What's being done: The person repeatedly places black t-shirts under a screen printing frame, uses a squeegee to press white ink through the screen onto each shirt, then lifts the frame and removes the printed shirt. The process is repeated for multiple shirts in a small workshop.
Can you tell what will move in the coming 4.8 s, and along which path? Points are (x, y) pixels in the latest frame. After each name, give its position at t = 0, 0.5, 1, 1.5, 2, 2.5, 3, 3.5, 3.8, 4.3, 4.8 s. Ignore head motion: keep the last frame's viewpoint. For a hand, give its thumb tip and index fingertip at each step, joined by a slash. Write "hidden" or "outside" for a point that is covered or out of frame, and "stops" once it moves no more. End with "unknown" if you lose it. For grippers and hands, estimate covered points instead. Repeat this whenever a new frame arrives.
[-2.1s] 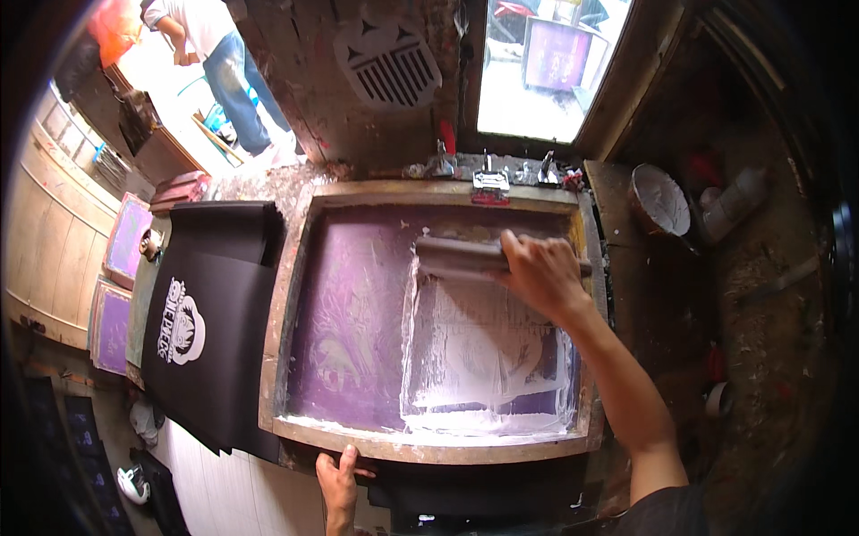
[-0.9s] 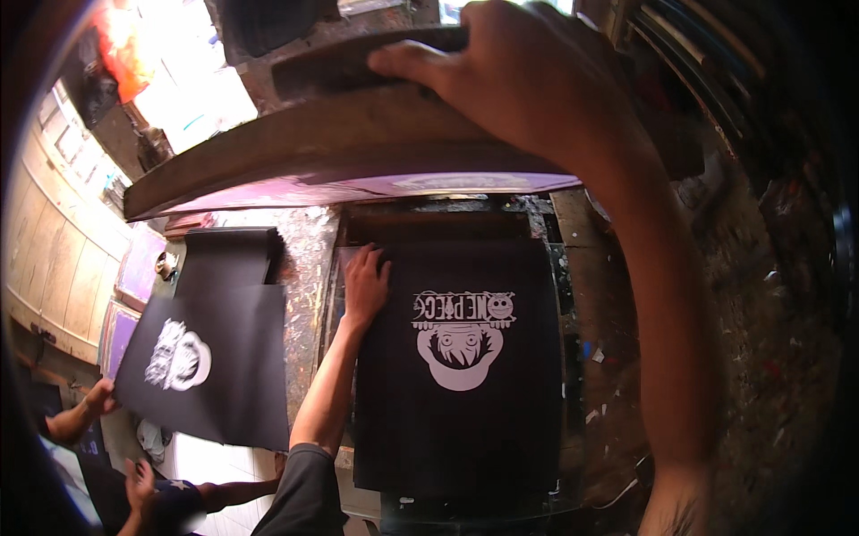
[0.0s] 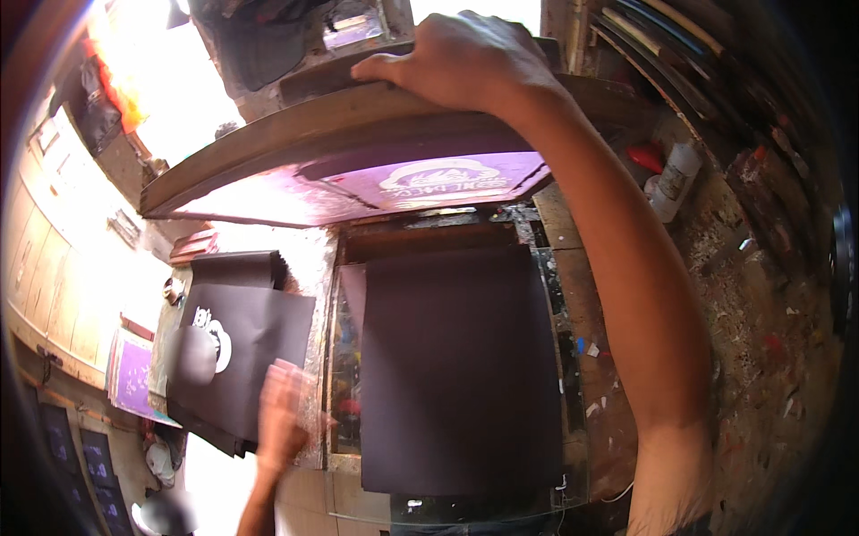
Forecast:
squeegee: (409, 64) (409, 45) (432, 254) (461, 394) (451, 294) (472, 301) (473, 368) (450, 349) (447, 321) (455, 321) (456, 391)
wooden screen printing frame: (383, 163) (367, 155) (310, 283) (404, 326) (404, 321) (403, 326) (405, 322) (404, 325) (403, 323) (406, 333) (399, 318)
black fabric piece: (459, 373) (456, 370) (443, 461) stops
left hand: (307, 423)/(290, 384) (407, 456)/(391, 412) (318, 396)/(294, 359) (339, 432)/(338, 446) (338, 428)/(338, 438) (342, 430)/(342, 441) (341, 423)/(341, 436) (339, 430)/(338, 443) (338, 430)/(338, 441) (334, 439)/(333, 452) (313, 423)/(315, 432)
right hand: (356, 79)/(448, 80) (376, 53)/(419, 35) (426, 267)/(468, 232) (474, 398)/(466, 385) (449, 311)/(452, 296) (462, 311)/(480, 295) (459, 387)/(480, 360) (462, 348)/(455, 340) (437, 330)/(452, 316) (460, 322)/(460, 318) (442, 402)/(464, 379)

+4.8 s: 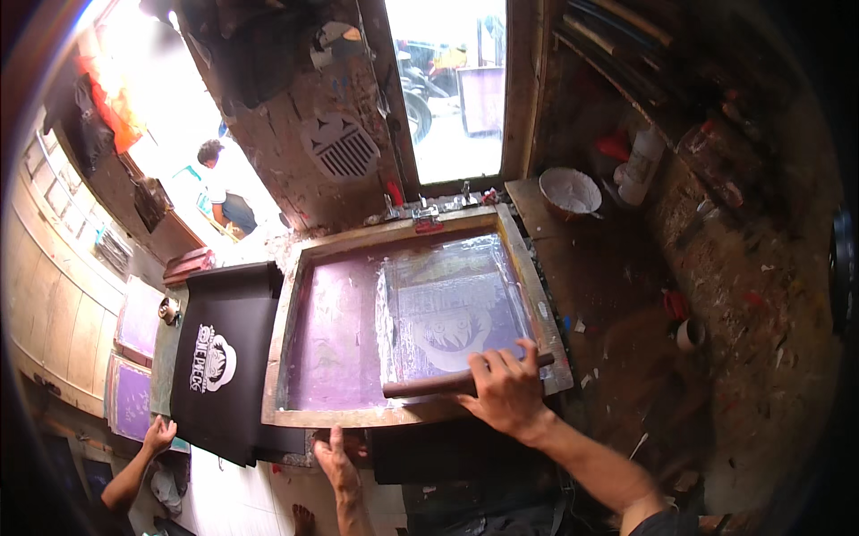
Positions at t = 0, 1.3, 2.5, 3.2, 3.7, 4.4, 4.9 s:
squeegee: (467, 381) (402, 76) (423, 104) (468, 382) (452, 304) (436, 307) (451, 251)
wooden screen printing frame: (409, 319) (370, 163) (381, 188) (415, 325) (405, 326) (404, 330) (410, 326)
black fabric piece: (456, 453) (296, 386) (238, 378) stops
black fabric piece: hidden (474, 352) (468, 365) (467, 450) stops
left hand: (332, 425)/(334, 434) (154, 374)/(152, 370) (408, 447)/(394, 401) (365, 433)/(367, 437) (369, 430)/(366, 443) stops
right hand: (456, 392)/(474, 369) (360, 82)/(432, 81) (375, 117)/(431, 94) (469, 385)/(470, 374) (453, 318)/(460, 302) (436, 306)/(442, 299) (442, 266)/(451, 252)

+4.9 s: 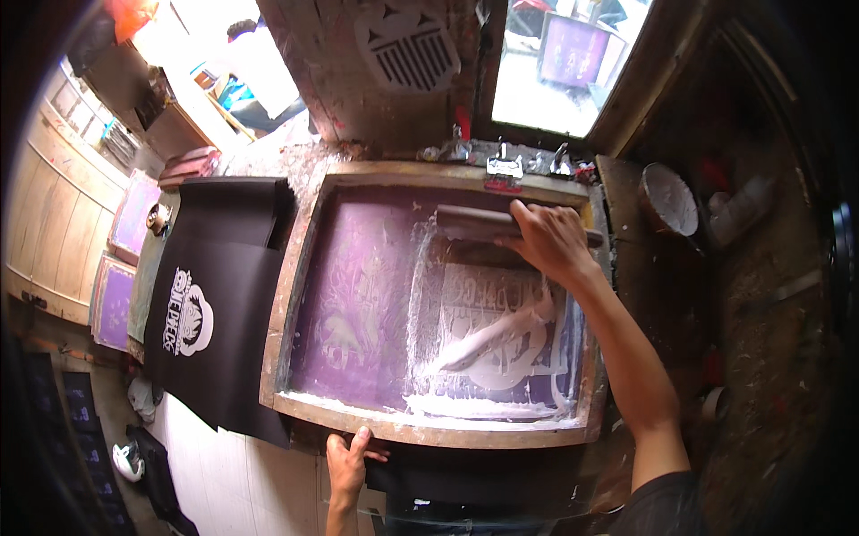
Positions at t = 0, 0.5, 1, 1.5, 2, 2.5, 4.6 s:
squeegee: (518, 228) (503, 414) (601, 250) outside outside outside (522, 403)
wooden screen printing frame: (438, 301) (452, 304) (478, 314) (539, 112) (468, 97) (431, 77) (452, 302)
black fabric piece: (476, 476) (476, 476) (476, 476) (480, 355) (481, 351) (233, 345) (207, 340)
left hand: (363, 427)/(359, 436) (357, 417)/(355, 424) (313, 324)/(289, 288) (423, 245)/(425, 225) (383, 233)/(376, 213) (148, 292)/(101, 295) (361, 426)/(347, 416)
right hand: (501, 244)/(519, 231) (509, 413)/(510, 409) (543, 277)/(636, 230) outside/(660, 25) outside/(621, 13) outside (531, 402)/(534, 389)

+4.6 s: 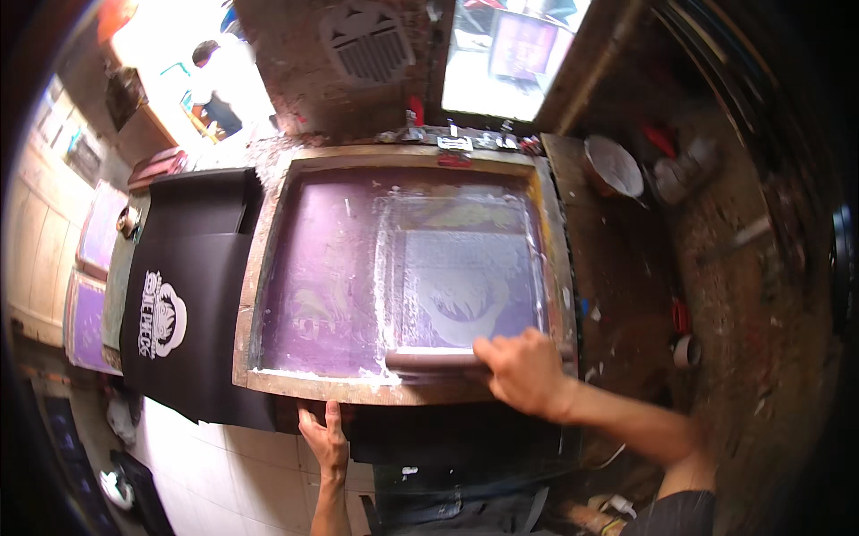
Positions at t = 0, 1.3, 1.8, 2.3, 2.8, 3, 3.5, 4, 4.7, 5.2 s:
squeegee: (478, 359) (480, 326) (462, 220) (471, 357) (535, 43) outside outside outside outside (514, 32)
wooden screen printing frame: (405, 275) (403, 271) (398, 270) (411, 263) (394, 121) (411, 69) (359, 89) (370, 85) (452, 70) (341, 108)
black fabric piece: (456, 435) (456, 435) (456, 435) (456, 435) (456, 435) (446, 318) (459, 310) (389, 300) (177, 310) (177, 310)
left hand: (332, 397)/(318, 392) (324, 390)/(321, 404) (326, 386)/(321, 401) (309, 378)/(317, 385) (321, 197)/(301, 179) (374, 204)/(368, 183) (386, 201)/(380, 178) (263, 213)/(258, 212) (381, 416)/(370, 366) (385, 406)/(372, 356)
right hand: (486, 357)/(487, 344) (490, 321)/(493, 317) (461, 230)/(468, 218) (469, 374)/(474, 347) (487, 57)/(567, 53) outside/(557, 12) outside outside outside (476, 35)/(558, 57)

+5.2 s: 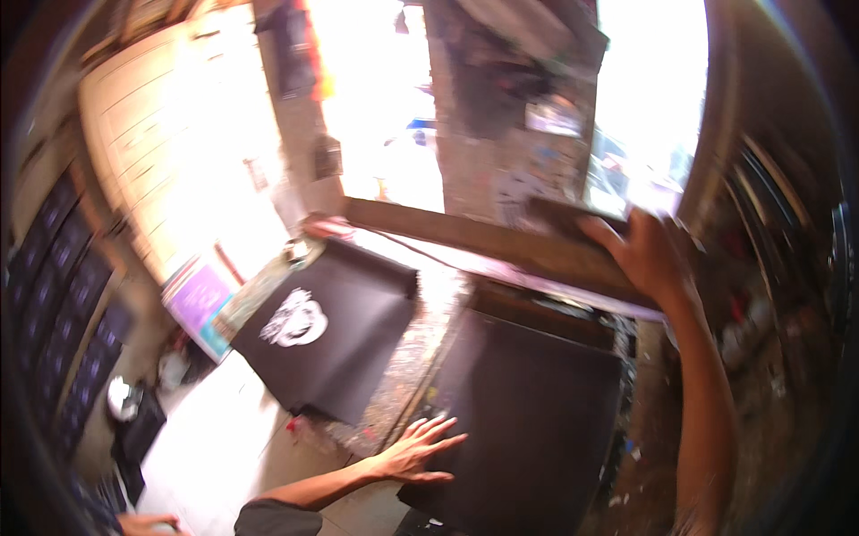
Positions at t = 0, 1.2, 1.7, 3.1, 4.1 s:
squeegee: (604, 228) (566, 396) (559, 342) (539, 444) (625, 186)
wooden screen printing frame: (510, 257) (493, 381) (489, 382) (518, 379) (542, 243)
black fabric piece: (523, 422) (463, 504) (463, 504) (463, 504) (520, 427)
left hand: (452, 472)/(462, 431) (434, 448)/(415, 466) (430, 449)/(411, 468) (397, 424)/(397, 437) (466, 329)/(458, 321)
right hand: (583, 231)/(629, 242) (561, 407)/(578, 389) (554, 350)/(566, 339) (517, 452)/(549, 441) (607, 187)/(640, 197)

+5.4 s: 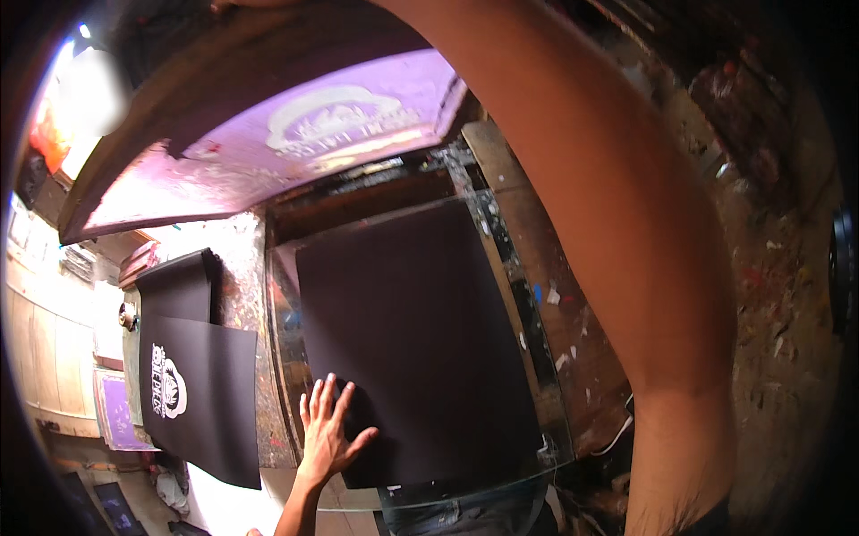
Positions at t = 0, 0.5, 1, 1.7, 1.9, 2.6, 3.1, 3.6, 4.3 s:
squeegee: hidden hidden hidden (265, 82) (394, 333) (388, 247) (406, 323) (406, 372) outside
wooden screen printing frame: (268, 134) (269, 137) (269, 140) (246, 191) (322, 310) (344, 305) (356, 312) (330, 308) (256, 120)
black fabric piece: (409, 348) (415, 342) (411, 346) (410, 447) (410, 447) (410, 447) (410, 447) (410, 447) (427, 349)
left hand: (377, 431)/(349, 386) (360, 432)/(334, 391) (365, 436)/(337, 396) (317, 415)/(267, 379) (267, 414)/(258, 392) (319, 433)/(311, 423) (319, 434)/(323, 446) (273, 434)/(286, 432) (341, 348)/(329, 326)

